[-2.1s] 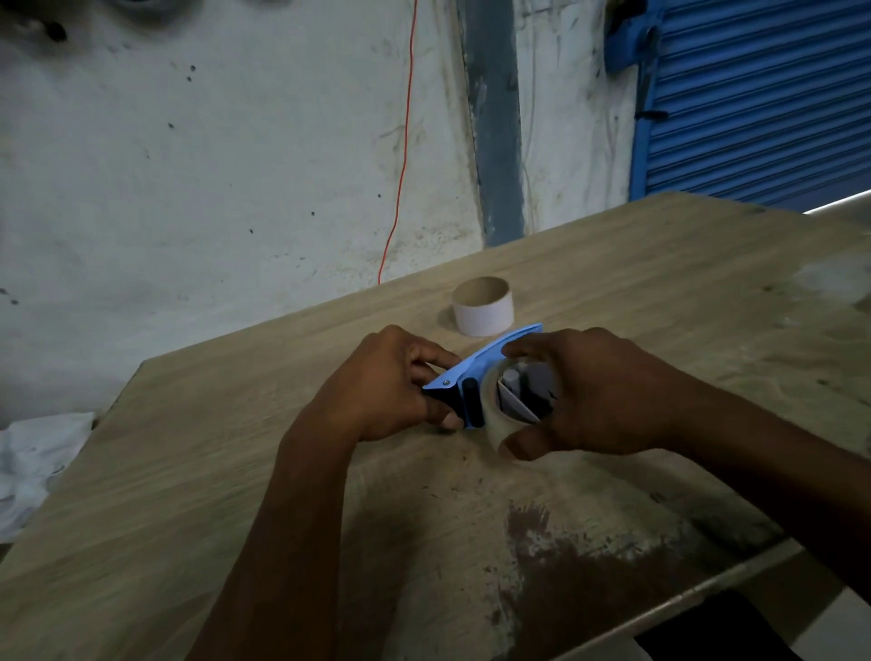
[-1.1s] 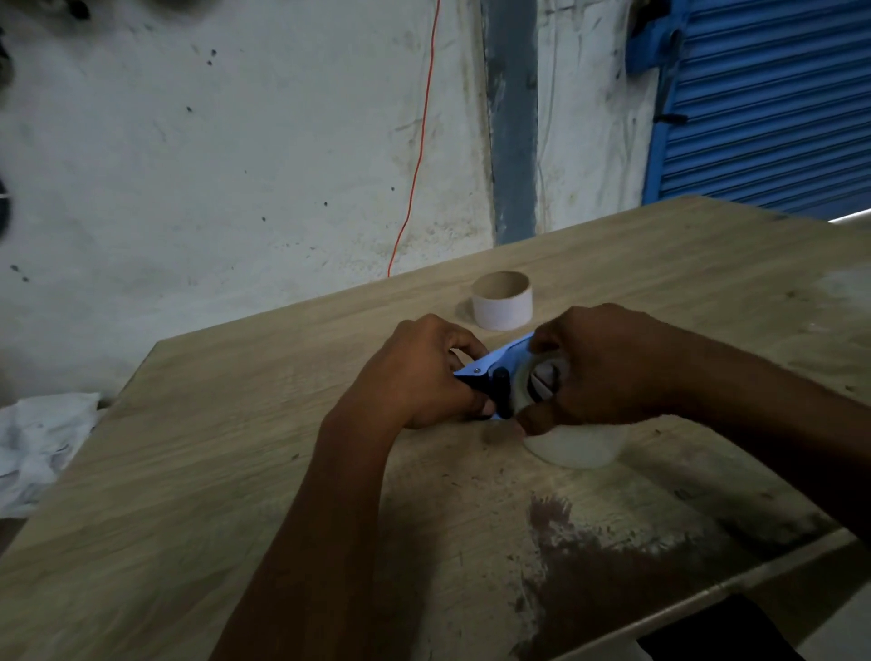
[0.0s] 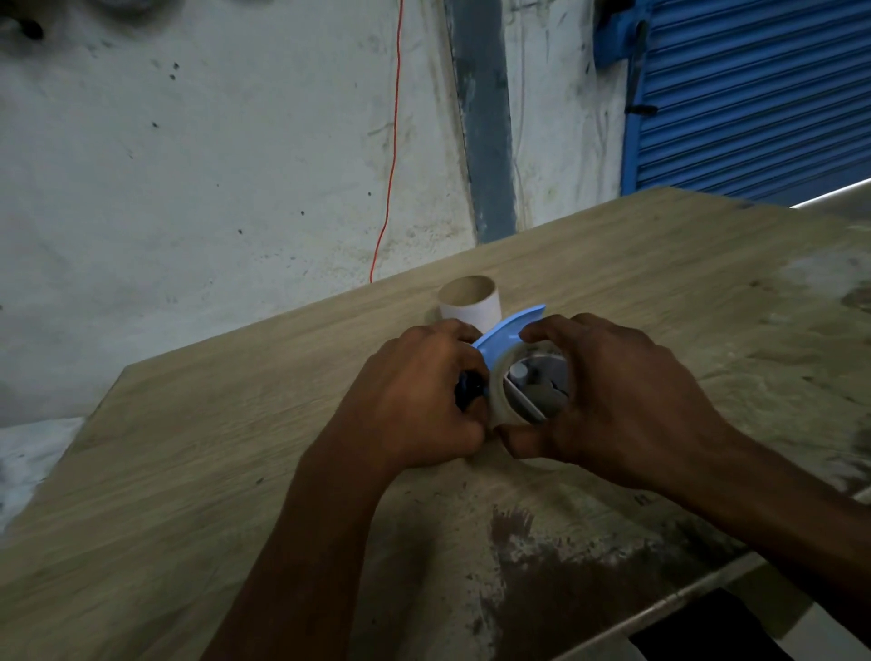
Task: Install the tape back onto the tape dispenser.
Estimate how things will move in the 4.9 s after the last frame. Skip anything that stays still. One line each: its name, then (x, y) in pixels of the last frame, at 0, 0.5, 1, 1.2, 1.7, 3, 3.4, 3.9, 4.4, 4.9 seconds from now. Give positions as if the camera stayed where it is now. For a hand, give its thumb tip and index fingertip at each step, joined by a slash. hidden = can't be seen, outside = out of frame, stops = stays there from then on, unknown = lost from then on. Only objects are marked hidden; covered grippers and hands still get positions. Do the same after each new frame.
clear packing tape roll: (531, 388) (525, 398) (554, 413) (564, 420) (568, 408) (574, 401) (570, 397) (568, 405) (589, 420) (588, 417)
blue tape dispenser: (495, 350) (492, 357) (511, 359) (524, 363) (516, 365) (511, 370) (512, 362) (503, 386) (500, 387) (496, 380)
left hand: (489, 409)/(502, 382) (472, 404)/(484, 378) (491, 398)/(514, 380) (493, 396)/(513, 389) (511, 413)/(515, 394) (519, 409)/(515, 378) (524, 416)/(513, 389) (513, 415)/(510, 379) (506, 416)/(504, 366) (491, 410)/(503, 345)
right hand: (492, 457)/(512, 329) (480, 461)/(518, 349) (521, 475)/(494, 325) (536, 482)/(509, 316) (548, 469)/(539, 334) (610, 452)/(518, 358) (574, 453)/(529, 338) (510, 424)/(505, 388) (500, 381)/(508, 376) (493, 384)/(521, 391)

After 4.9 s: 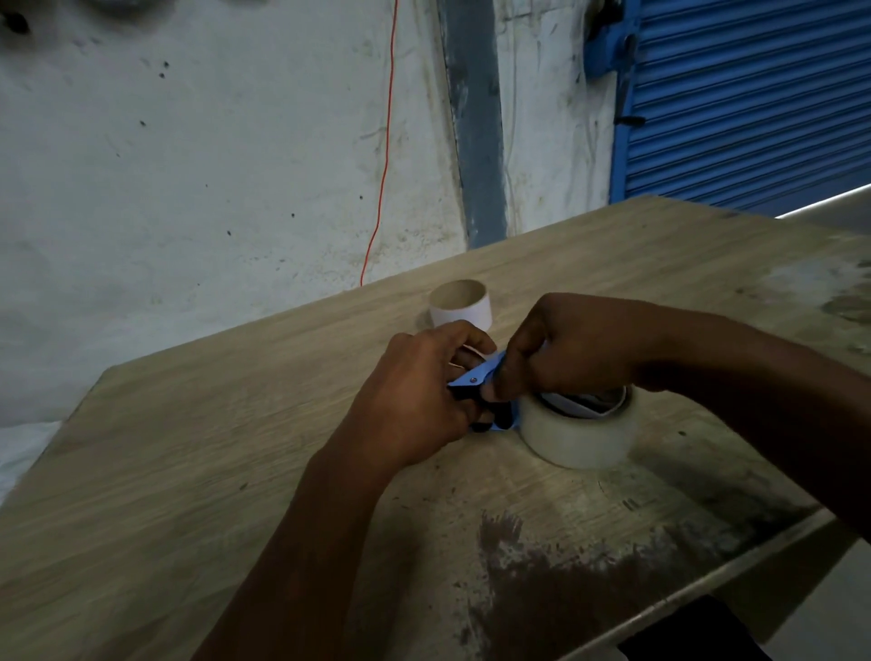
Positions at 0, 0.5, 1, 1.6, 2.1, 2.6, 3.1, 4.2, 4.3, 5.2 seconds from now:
clear packing tape roll: (577, 423) (575, 417) (575, 428) (560, 432) (560, 416) (548, 436) (557, 432) (562, 430) (561, 428) (557, 411)
left hand: (481, 414)/(492, 350) (505, 433)/(500, 356) (508, 481)/(515, 350) (490, 465)/(504, 356) (468, 453)/(486, 352) (468, 448)/(494, 380) (464, 448)/(492, 368) (466, 451)/(496, 356) (465, 449)/(495, 357) (470, 423)/(485, 340)
right hand: (482, 388)/(510, 396) (507, 396)/(498, 378) (518, 416)/(495, 387) (508, 400)/(495, 391) (487, 397)/(479, 369) (504, 409)/(485, 396) (461, 402)/(476, 387) (485, 401)/(473, 394) (472, 400)/(474, 390) (517, 426)/(500, 314)

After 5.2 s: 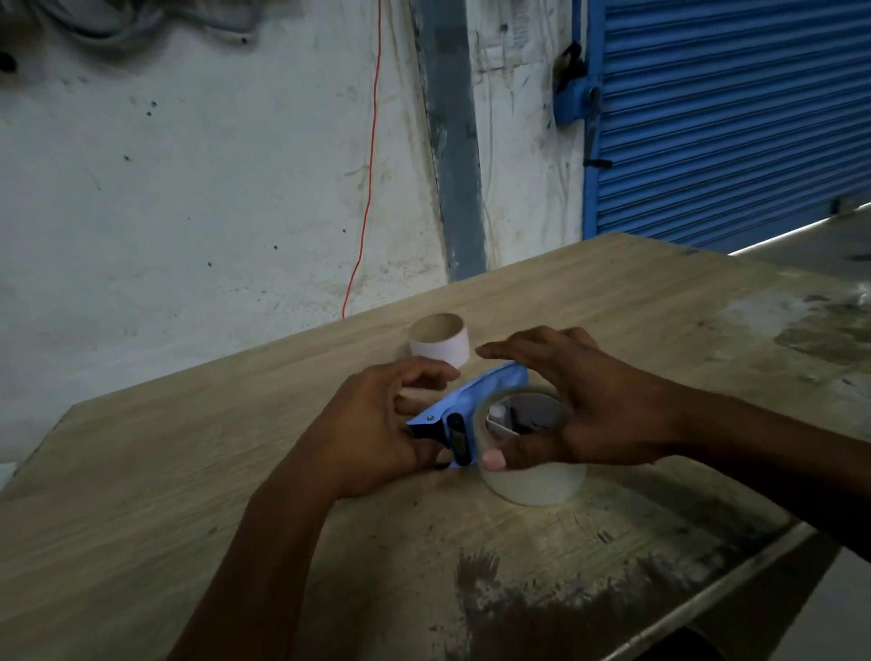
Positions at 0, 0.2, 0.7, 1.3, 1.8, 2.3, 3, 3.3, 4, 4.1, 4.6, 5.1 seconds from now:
left hand: (447, 457)/(461, 375) (451, 448)/(448, 407) (475, 447)/(462, 465) (448, 452)/(455, 470) (458, 449)/(460, 465) (455, 445)/(458, 468) (461, 434)/(496, 436) (463, 427)/(470, 437) (460, 440)/(461, 444) (447, 442)/(456, 451) (454, 430)/(455, 436) (428, 449)/(429, 462)
right hand: (491, 460)/(475, 349) (503, 460)/(485, 344) (514, 477)/(483, 373) (518, 471)/(484, 380) (518, 472)/(488, 377) (517, 473)/(488, 384) (519, 469)/(488, 381) (522, 469)/(489, 380) (524, 465)/(489, 385) (523, 464)/(490, 381) (527, 467)/(489, 386) (521, 463)/(486, 392)

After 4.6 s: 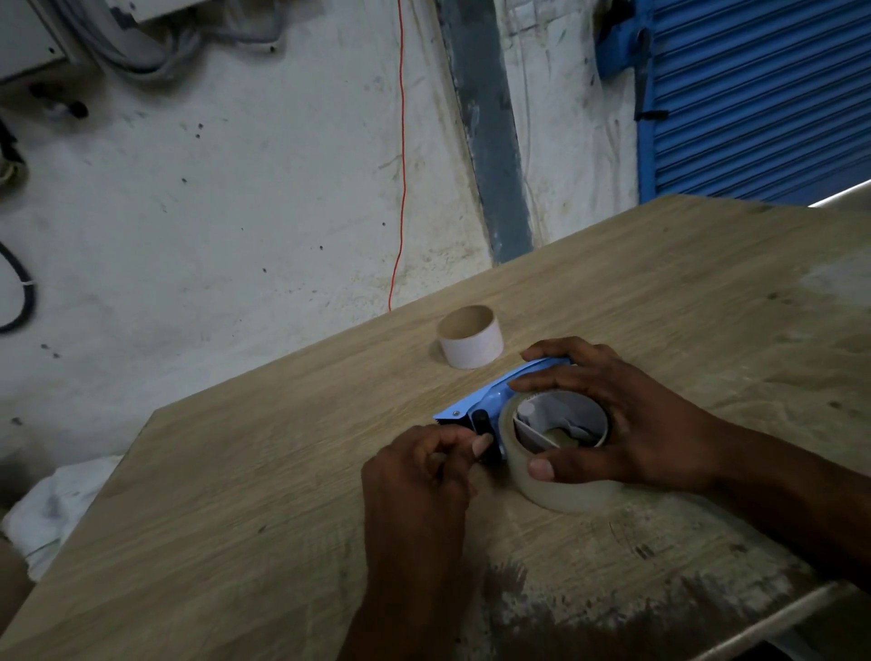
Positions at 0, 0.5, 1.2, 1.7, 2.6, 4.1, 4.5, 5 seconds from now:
clear packing tape roll: (559, 447) (562, 450) (558, 450) (554, 451) (545, 455) (533, 459) (532, 457) (533, 451)
blue tape dispenser: (489, 403) (488, 413) (485, 414) (477, 419) (471, 423) (463, 418) stops
left hand: (479, 433)/(480, 440) (452, 453)/(453, 468) (475, 445)/(470, 458) (441, 458)/(438, 472) (479, 482)/(430, 455) (424, 461)/(393, 387) (455, 466)/(418, 444) (471, 478)/(428, 412)
right hand: (548, 478)/(512, 387) (543, 473)/(509, 393) (560, 507)/(505, 388) (558, 505)/(509, 394) (567, 504)/(509, 395) (565, 537)/(501, 366) (564, 530)/(513, 392) (555, 510)/(515, 375)

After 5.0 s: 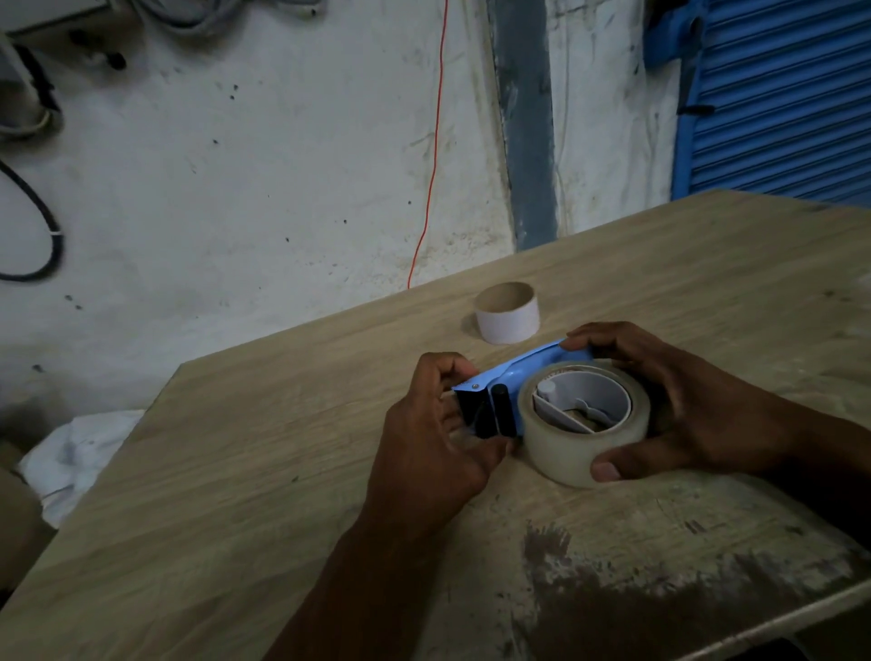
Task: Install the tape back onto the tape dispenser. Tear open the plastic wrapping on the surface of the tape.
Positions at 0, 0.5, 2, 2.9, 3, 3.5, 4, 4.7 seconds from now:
clear packing tape roll: (582, 421) (586, 413) (625, 345) (644, 339) (644, 341) (672, 319) (694, 319) (684, 316)
blue tape dispenser: (508, 384) (509, 376) (536, 374) (620, 320) stops
left hand: (511, 447)/(475, 376) (509, 432)/(479, 360) (550, 434)/(504, 362) (573, 306)/(556, 302) (573, 311)/(565, 316) (547, 308)/(566, 288) (651, 369)/(659, 304) (611, 347)/(626, 317)
right hand: (602, 481)/(567, 345) (606, 468)/(566, 359) (635, 387)/(614, 282) (685, 371)/(617, 285) (684, 368)/(619, 285) (745, 310)/(624, 287) (751, 290)/(629, 276) (729, 295)/(631, 286)

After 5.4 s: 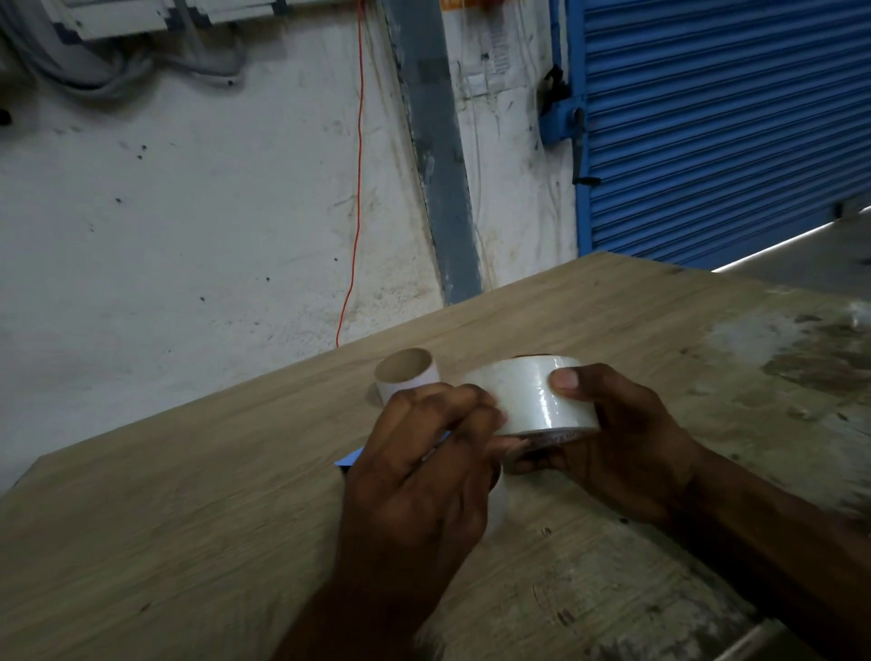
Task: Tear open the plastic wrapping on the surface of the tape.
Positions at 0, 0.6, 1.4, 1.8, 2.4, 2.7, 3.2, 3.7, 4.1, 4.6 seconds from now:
clear packing tape roll: (532, 401) (529, 401) (527, 405) (528, 411) (527, 415) (526, 416) (527, 420) (526, 428) (529, 432) (534, 447)
left hand: (488, 433)/(479, 403) (480, 430)/(486, 418) (489, 431)/(482, 395) (508, 449)/(485, 395) (516, 447)/(489, 391) (510, 448)/(480, 439) (517, 465)/(485, 443) (512, 462)/(494, 437) (520, 473)/(496, 436) (493, 441)/(499, 435)
right hand: (554, 385)/(490, 375) (550, 389)/(489, 374) (556, 385)/(488, 378) (550, 391)/(483, 383) (549, 395)/(482, 390) (546, 397)/(482, 390) (542, 408)/(480, 396) (538, 412)/(479, 408) (540, 421)/(480, 412) (550, 410)/(482, 424)

